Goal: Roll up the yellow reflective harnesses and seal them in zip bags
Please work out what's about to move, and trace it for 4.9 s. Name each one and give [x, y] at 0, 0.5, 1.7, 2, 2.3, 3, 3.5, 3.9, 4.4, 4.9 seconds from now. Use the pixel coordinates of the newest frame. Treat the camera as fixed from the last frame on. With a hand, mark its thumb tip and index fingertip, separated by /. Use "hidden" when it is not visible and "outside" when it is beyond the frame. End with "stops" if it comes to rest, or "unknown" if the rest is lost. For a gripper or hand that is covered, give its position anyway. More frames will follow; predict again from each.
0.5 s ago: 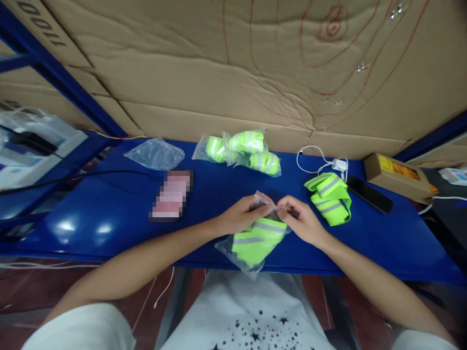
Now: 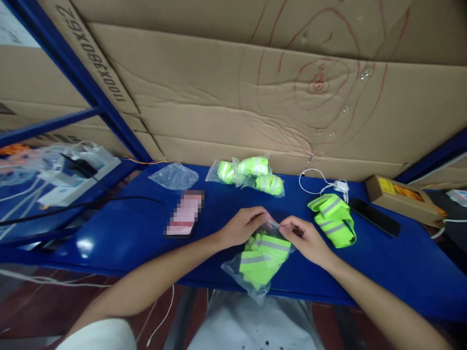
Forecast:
zip bag containing a yellow harness: [261, 258] [262, 255] [267, 260] [267, 260] [267, 262] [267, 266] [267, 271] stops
left hand: [272, 215]/[272, 224] [272, 218]/[274, 223] [272, 221]/[269, 223] [271, 222]/[273, 222] [269, 225]/[270, 225] [270, 229]/[271, 230] [269, 233]/[272, 233] [268, 233]/[271, 234] [267, 235]/[273, 235] [273, 235]/[276, 235]
right hand: [280, 228]/[280, 232] [280, 230]/[279, 231] [281, 232]/[280, 231] [281, 231]/[281, 232] [279, 233]/[279, 234] [279, 235]/[278, 236] [279, 236]/[279, 239] [281, 238]/[279, 237] stops

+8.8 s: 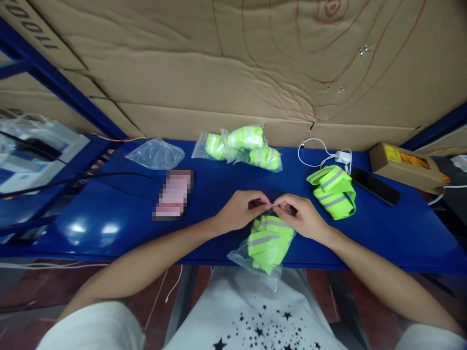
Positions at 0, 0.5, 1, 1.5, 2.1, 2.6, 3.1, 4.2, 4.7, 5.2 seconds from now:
zip bag containing a yellow harness: [267, 244] [272, 218] [301, 193] [285, 154] [286, 150] stops
empty clear zip bag: [155, 154] [155, 154] [155, 154] [155, 154] [163, 143] [287, 216] hidden [260, 227] stops
yellow reflective harness with black buckle: [333, 192] [333, 192] [333, 192] [333, 192] [331, 197] [330, 197] [321, 190] [318, 204] [321, 205] [311, 218]
left hand: [271, 206]/[270, 209] [225, 158]/[225, 151] [213, 153]/[214, 147] [190, 143]/[189, 141] [163, 148]/[161, 143] [269, 228]/[276, 224] unknown
right hand: [275, 210]/[273, 210] [288, 194]/[286, 194] [322, 168]/[318, 172] [278, 124]/[279, 121] [326, 181]/[320, 174] [316, 187]/[309, 177] [306, 196]/[301, 179] [312, 195]/[308, 174] [303, 190]/[297, 180] [304, 180]/[300, 174]

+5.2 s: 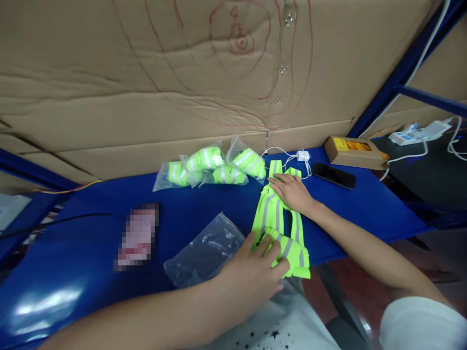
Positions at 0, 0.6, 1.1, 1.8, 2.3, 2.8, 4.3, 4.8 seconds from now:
yellow reflective harness with black buckle: [281, 222] [270, 225] [268, 235] [261, 243] [260, 216] [263, 218] [262, 182] [263, 197]
left hand: [279, 279]/[280, 263] [249, 290]/[259, 276] [243, 293]/[252, 279] [198, 293]/[224, 305] [232, 216]/[245, 197] [238, 218]/[241, 207] [32, 146]/[66, 147] unknown
right hand: [271, 185]/[268, 179] [276, 180]/[274, 175] [276, 180]/[274, 175] [276, 179]/[274, 175] [240, 226]/[240, 186] [243, 220]/[242, 202] unknown

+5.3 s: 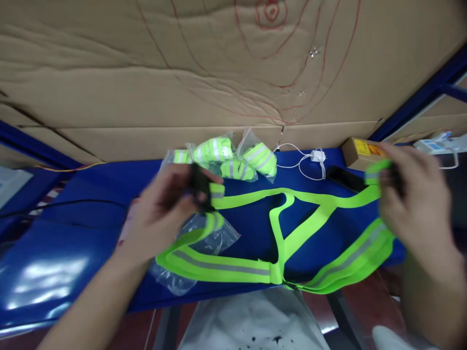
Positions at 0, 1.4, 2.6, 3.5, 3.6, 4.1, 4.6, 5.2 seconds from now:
yellow reflective harness with black buckle: [285, 236] [271, 250] [264, 233] [264, 229] [264, 230] [264, 241] [267, 246] [260, 238]
left hand: [210, 193]/[209, 175] [244, 216]/[245, 209] [253, 175]/[243, 145] unknown
right hand: [381, 175]/[383, 145] [248, 230]/[236, 196] [253, 141]/[252, 157] [248, 157]/[250, 148] [245, 158]/[247, 148] [241, 176]/[241, 177] unknown

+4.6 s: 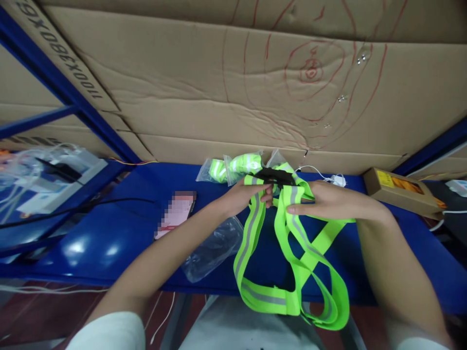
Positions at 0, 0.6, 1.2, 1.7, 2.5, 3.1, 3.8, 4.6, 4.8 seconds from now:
yellow reflective harness with black buckle: [290, 248] [284, 241] [280, 240] [280, 241] [286, 247] [298, 232] [287, 243] [284, 250] [280, 248]
left hand: [278, 182]/[271, 195] [273, 177]/[274, 175] [280, 188]/[279, 176] [288, 206]/[290, 187] [290, 204]/[304, 205] [266, 210]/[277, 152] [286, 209]/[294, 195] [296, 217]/[305, 229] [276, 190]/[305, 223]

